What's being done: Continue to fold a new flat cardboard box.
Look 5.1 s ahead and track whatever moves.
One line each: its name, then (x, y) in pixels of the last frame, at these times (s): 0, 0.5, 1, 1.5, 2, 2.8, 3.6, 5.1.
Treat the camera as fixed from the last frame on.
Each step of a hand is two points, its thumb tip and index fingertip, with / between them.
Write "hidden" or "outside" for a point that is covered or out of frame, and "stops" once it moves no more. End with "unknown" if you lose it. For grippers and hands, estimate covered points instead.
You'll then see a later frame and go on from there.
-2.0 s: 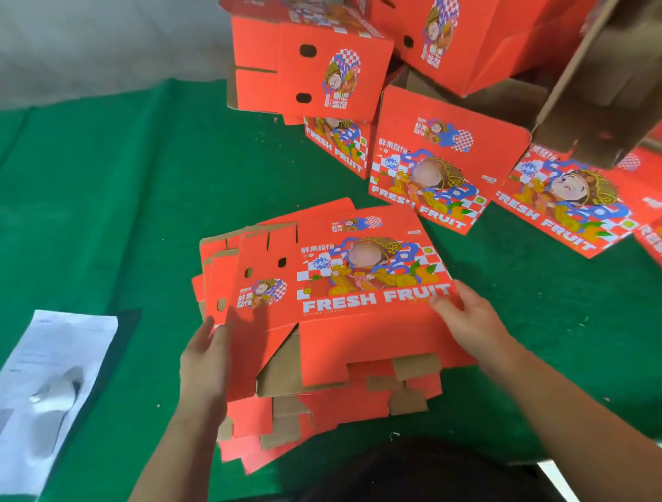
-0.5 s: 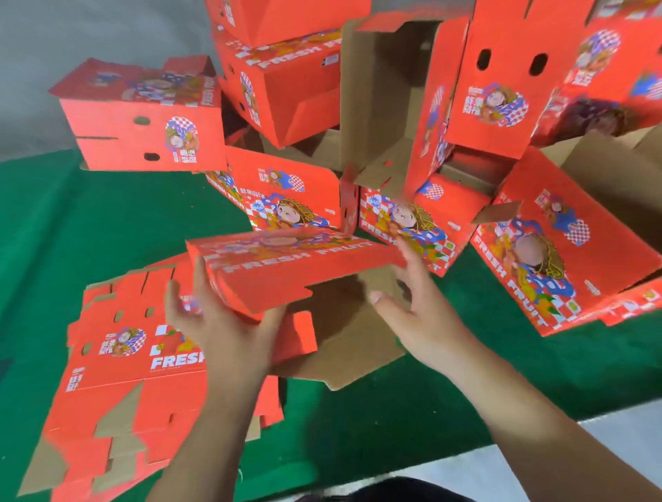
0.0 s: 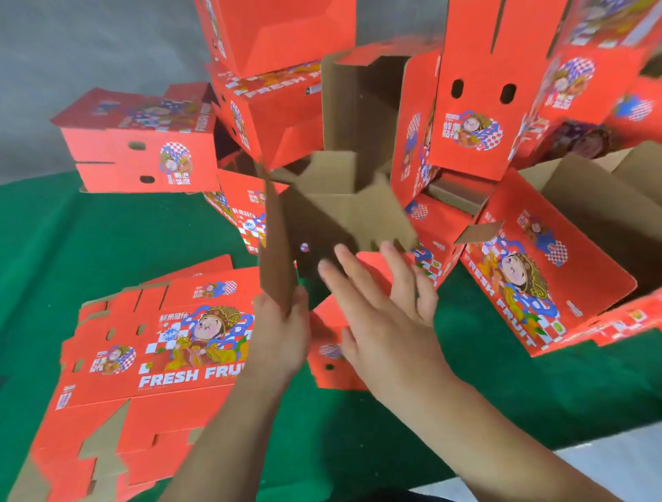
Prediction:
red fresh fruit cardboard box: (336, 269) (369, 264) (376, 261) (371, 269) (355, 282) (316, 291) (299, 290) (305, 292)
left hand: (302, 286)/(313, 288) (323, 284)/(283, 260) (288, 231)/(282, 215) unknown
right hand: (346, 337)/(330, 261) (421, 293)/(386, 283) (454, 269)/(438, 274) (463, 242)/(443, 254) (443, 250)/(435, 271) (397, 281)/(411, 309) (380, 319)/(377, 277) (324, 283)/(362, 239)

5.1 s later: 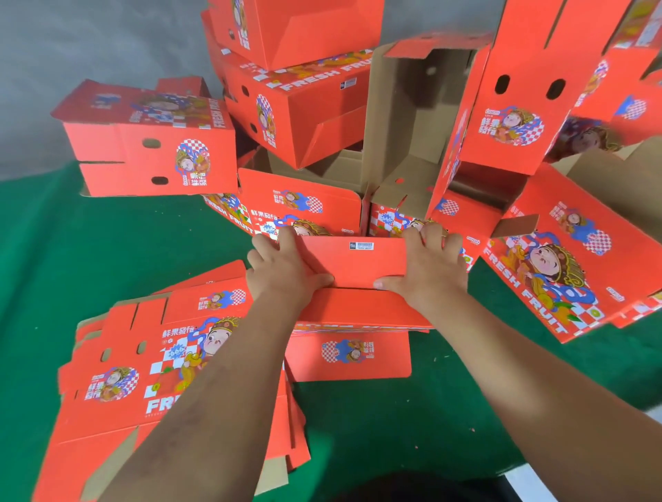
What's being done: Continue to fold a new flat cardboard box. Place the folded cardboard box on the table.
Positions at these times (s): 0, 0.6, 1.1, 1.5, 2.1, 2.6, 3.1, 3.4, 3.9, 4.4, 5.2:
red fresh fruit cardboard box: (354, 295) (386, 309) (409, 326) (456, 291) (526, 279) (537, 273) (555, 259) (578, 247) (569, 241) (474, 295) (474, 295)
red fresh fruit cardboard box: (165, 383) (165, 383) (165, 383) (165, 383) (165, 383) (165, 383) (165, 383) (165, 383) (165, 383) (165, 383) (189, 376)
left hand: (333, 280)/(286, 238) (288, 248)/(311, 263) (356, 335)/(350, 297) (438, 323)/(402, 277) (478, 386)/(474, 306) (451, 357)/(429, 297) (522, 310)/(501, 297) (523, 300)/(509, 294) (500, 302)/(512, 275) (438, 312)/(427, 294) (213, 385)/(183, 380)
right hand: (373, 284)/(408, 237) (489, 288)/(446, 277) (471, 360)/(474, 330) (442, 366)/(458, 367) (438, 367)/(511, 346) (454, 315)/(520, 312) (472, 329)/(513, 313) (488, 323)/(525, 301) (486, 314)/(538, 299) (446, 314)/(464, 323) (267, 383)/(271, 379)

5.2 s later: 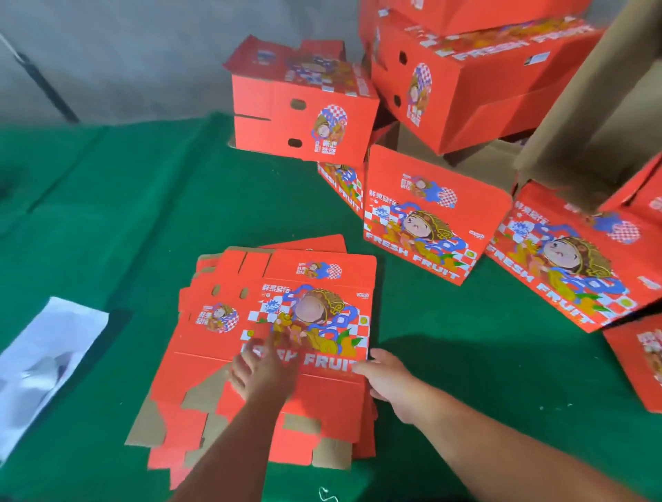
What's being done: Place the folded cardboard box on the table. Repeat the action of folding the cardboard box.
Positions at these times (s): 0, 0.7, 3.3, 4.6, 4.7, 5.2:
red fresh fruit cardboard box: (284, 336) (351, 266) (613, 189) (623, 377) (647, 393) outside
left hand: (299, 349)/(273, 334) (273, 326)/(246, 327) unknown
right hand: (352, 367)/(354, 364) (448, 286)/(444, 262) (505, 265)/(491, 254) (600, 282)/(628, 292) (628, 290)/(636, 311) outside

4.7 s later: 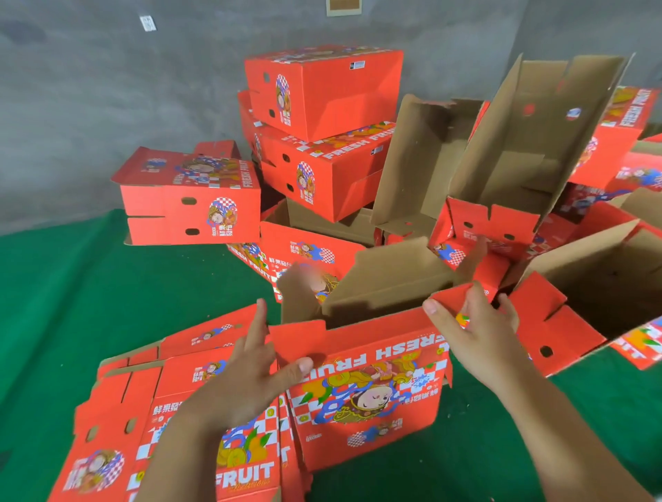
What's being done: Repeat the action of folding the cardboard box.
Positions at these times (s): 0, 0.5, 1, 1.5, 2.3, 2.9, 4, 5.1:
red fresh fruit cardboard box: (367, 362) (403, 367) (385, 359) (392, 357) (376, 361) (375, 355) (385, 377) (387, 347)
left hand: (311, 363)/(312, 354) (322, 344)/(313, 302) (295, 324)/(310, 358) (302, 357)/(300, 342) (331, 357)/(325, 332) (324, 298)/(311, 296) (267, 321)/(322, 343) (305, 355)/(322, 347)
right hand: (430, 301)/(448, 314) (478, 310)/(478, 317) (465, 321)/(452, 322) (472, 341)/(484, 370) (468, 358)/(454, 313) (437, 319)/(432, 318) (468, 307)/(461, 319) (454, 365)/(478, 334)

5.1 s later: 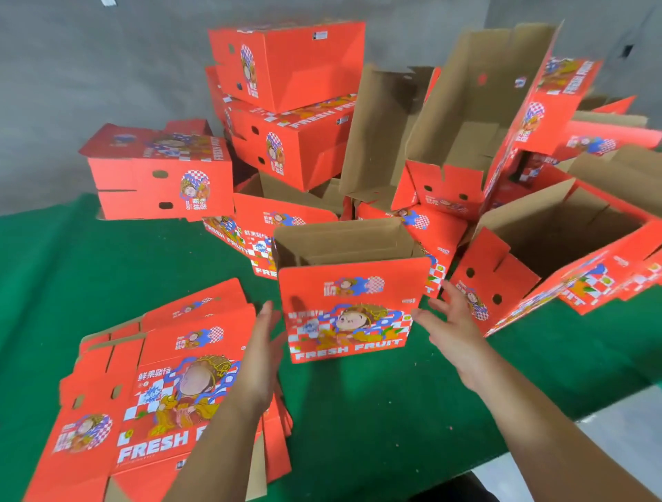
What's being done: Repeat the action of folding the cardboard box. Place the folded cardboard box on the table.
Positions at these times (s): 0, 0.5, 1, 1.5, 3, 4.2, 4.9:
red fresh fruit cardboard box: (352, 295) (385, 272) (402, 268) (384, 285) (469, 26) (363, 150) (363, 150)
left hand: (276, 303)/(292, 298) (336, 272)/(357, 287) (360, 297)/(353, 283) (387, 351)/(335, 299) (403, 162)/(386, 137) (416, 199)/(423, 196) (228, 423)/(209, 408)
right hand: (410, 308)/(433, 282) (379, 315)/(410, 266) (372, 304)/(408, 238) (350, 298)/(369, 274) (472, 126)/(491, 143) (430, 179)/(420, 170) (260, 395)/(265, 391)

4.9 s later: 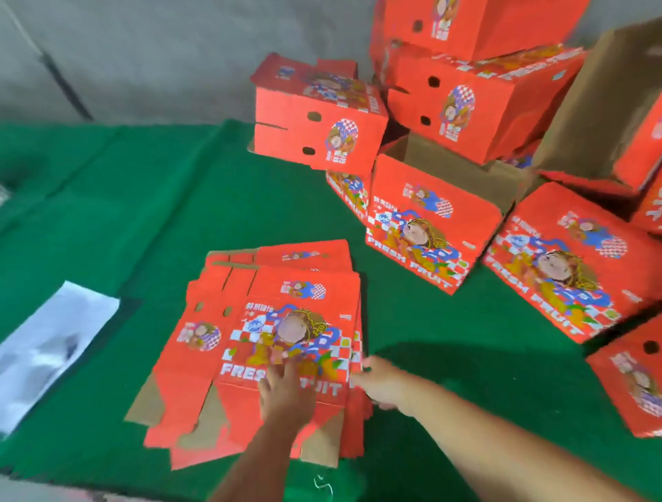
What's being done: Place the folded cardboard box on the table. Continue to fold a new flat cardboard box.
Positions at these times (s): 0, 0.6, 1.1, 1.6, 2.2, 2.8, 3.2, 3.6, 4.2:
stack of flat red cardboard boxes: (264, 352) (267, 350) (290, 342) (292, 305) (297, 247) (315, 300) (286, 303) (304, 325) (310, 340)
red fresh fruit cardboard box: (264, 352) (265, 351) (290, 342) (293, 319) (304, 293) (320, 316) (285, 308) (304, 330) (320, 305)
left hand: (311, 384)/(296, 360) (188, 362)/(156, 371) (205, 344)/(205, 382) (217, 366)/(206, 353) (208, 317)/(191, 306) (224, 328)/(211, 312) (200, 300)/(184, 309) (260, 378)/(214, 367) (249, 320)/(244, 334)
right hand: (351, 375)/(354, 372) (340, 362)/(356, 346) (347, 310)/(354, 328) (367, 306)/(370, 290) (406, 287)/(413, 253) (431, 277)/(432, 264) (381, 270)/(398, 239) (386, 356)/(394, 341) (412, 302)/(412, 298)

